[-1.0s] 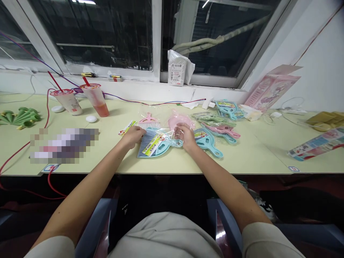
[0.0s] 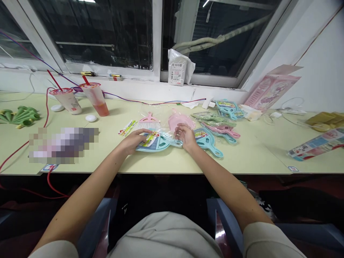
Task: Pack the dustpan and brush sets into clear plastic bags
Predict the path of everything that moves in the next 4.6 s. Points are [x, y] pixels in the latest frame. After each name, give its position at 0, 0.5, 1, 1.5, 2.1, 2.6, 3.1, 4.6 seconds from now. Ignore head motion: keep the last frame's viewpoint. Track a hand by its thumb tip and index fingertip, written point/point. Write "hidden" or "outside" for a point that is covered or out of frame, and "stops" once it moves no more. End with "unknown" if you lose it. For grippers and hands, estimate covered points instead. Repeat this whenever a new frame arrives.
blue dustpan and brush set with label: [156, 141] [156, 137] [148, 121] [146, 120] [148, 121] [149, 122] [153, 124] [158, 127]
clear plastic bag: [175, 135] [179, 132] [185, 127] [180, 130] [179, 130] [180, 131] [181, 134] [175, 134]
left hand: [148, 142]/[153, 133] [153, 136]/[153, 130] [141, 122]/[144, 115] [140, 122]/[140, 115] [142, 122]/[142, 116] [143, 123]/[143, 116] [147, 125]/[147, 118] [151, 126]/[151, 121]
right hand: [179, 128]/[180, 125] [182, 125]/[182, 122] [192, 119]/[191, 116] [186, 125]/[183, 122] [186, 125]/[179, 122] [186, 124]/[178, 121] [181, 130]/[173, 125] [184, 121]/[175, 121]

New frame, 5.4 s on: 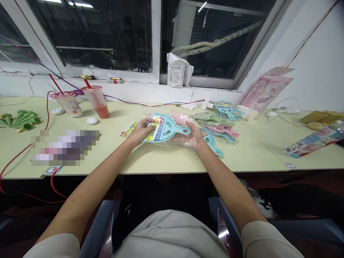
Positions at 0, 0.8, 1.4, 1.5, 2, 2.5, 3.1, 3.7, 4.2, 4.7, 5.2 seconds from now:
blue dustpan and brush set with label: [164, 128] [163, 127] [164, 128] [165, 128] [165, 129] [162, 128] [164, 127] [166, 127] [161, 134] [159, 147] [157, 148]
clear plastic bag: [173, 133] [172, 132] [171, 133] [171, 133] [168, 131] [167, 130] [166, 130] [166, 129] [161, 135] [157, 148] [157, 148]
left hand: [158, 127]/[156, 123] [157, 126]/[153, 122] [155, 119]/[155, 120] [157, 120]/[157, 122] [160, 126]/[155, 127] [153, 119]/[152, 120] [151, 127]/[153, 123] [147, 125]/[146, 125] [142, 130]/[139, 130] [139, 143]/[136, 144] [149, 144]/[145, 146]
right hand: [184, 121]/[174, 122] [190, 117]/[179, 120] [191, 115]/[175, 121] [191, 115]/[175, 122] [185, 119]/[176, 125] [180, 129]/[177, 128] [181, 127]/[179, 126] [185, 126]/[182, 125] [179, 137]/[177, 136] [179, 147]/[177, 144] [166, 139]/[161, 136]

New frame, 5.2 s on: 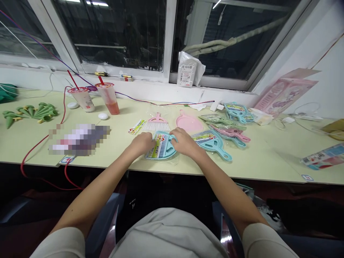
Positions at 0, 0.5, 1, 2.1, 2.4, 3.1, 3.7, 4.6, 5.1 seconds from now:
left hand: [156, 143]/[152, 144] [151, 143]/[152, 140] [152, 142]/[154, 142] [151, 152]/[152, 147] [151, 149]/[151, 151] [149, 151]/[152, 151] [148, 152]/[143, 143] [149, 154]/[159, 155] [163, 160]/[162, 155]
right hand: [173, 138]/[169, 135] [165, 145]/[160, 140] [159, 138]/[155, 137] [160, 137]/[155, 134] [160, 136]/[155, 134] [159, 137]/[156, 134] [158, 140]/[156, 135] [163, 136]/[159, 136] [163, 137]/[160, 137]

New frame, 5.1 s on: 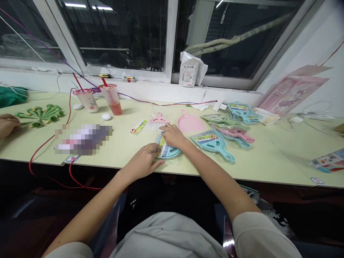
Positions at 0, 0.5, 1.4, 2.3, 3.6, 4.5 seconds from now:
blue dustpan and brush set with label: [167, 148] [168, 148] [168, 148] [167, 147] [169, 147] [173, 145]
clear plastic bag: [168, 150] [169, 150] [169, 149] [168, 149] [170, 148] [174, 145]
left hand: [164, 160]/[163, 155] [166, 146]/[163, 153] [151, 159]/[157, 158] [149, 156]/[151, 155] [164, 135]/[168, 133] [165, 137]/[168, 134]
right hand: [165, 137]/[162, 137] [165, 136]/[163, 137] [164, 135]/[161, 133] [165, 136]/[160, 133] [169, 133]/[162, 127] [186, 131]/[183, 128]

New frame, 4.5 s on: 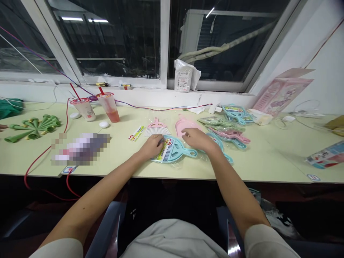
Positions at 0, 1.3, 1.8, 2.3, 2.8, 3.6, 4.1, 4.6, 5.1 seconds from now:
blue dustpan and brush set with label: [172, 149] [213, 138] [209, 141] [209, 140] [212, 144] stops
clear plastic bag: [173, 150] [212, 139] [209, 142] [208, 141] [212, 145] stops
pink brush with white bristles: [157, 126] [157, 126] [157, 126] [157, 126] [157, 126] [161, 128] [154, 123] [149, 110] [173, 130]
pink dustpan: [186, 125] [186, 125] [186, 125] [186, 125] [186, 125] [181, 128] [177, 122] [185, 125] [175, 135]
left hand: [163, 142]/[166, 139] [152, 135]/[155, 136] [152, 136]/[155, 136] [153, 135]/[155, 137] [154, 128]/[155, 125] [159, 129]/[156, 127] [155, 122]/[151, 118] [146, 110]/[145, 110] [167, 124]/[164, 125]
right hand: [184, 135]/[180, 132] [223, 148]/[226, 148] [218, 151]/[221, 149] [217, 149]/[219, 147] [205, 136]/[207, 129] [188, 123]/[187, 120] [190, 117]/[186, 116] [195, 119]/[192, 117] [180, 122]/[179, 124]

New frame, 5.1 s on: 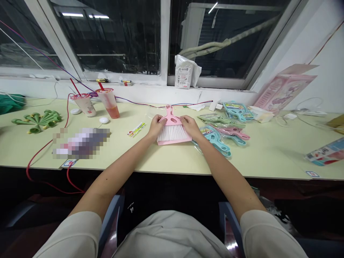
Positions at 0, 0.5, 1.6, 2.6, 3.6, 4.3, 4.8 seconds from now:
pink brush with white bristles: [172, 125] [173, 126] [169, 132] [172, 129] [178, 122] [181, 120] [180, 121]
pink dustpan: [174, 130] [174, 131] [170, 137] [172, 134] [177, 125] stops
yellow-green label card: [137, 130] [137, 130] [137, 130] [137, 130] [145, 126] [155, 133] [153, 131]
left hand: [166, 119]/[163, 121] [171, 121]/[169, 124] [172, 122]/[168, 126] [172, 123]/[171, 125] [148, 128]/[147, 126] [152, 130]/[146, 125] [154, 125]/[151, 124]
right hand: [180, 118]/[178, 120] [176, 122]/[178, 120] [171, 127]/[170, 125] [174, 125]/[176, 127] [183, 119]/[186, 120] [187, 118]/[190, 117] [186, 119]/[188, 118]

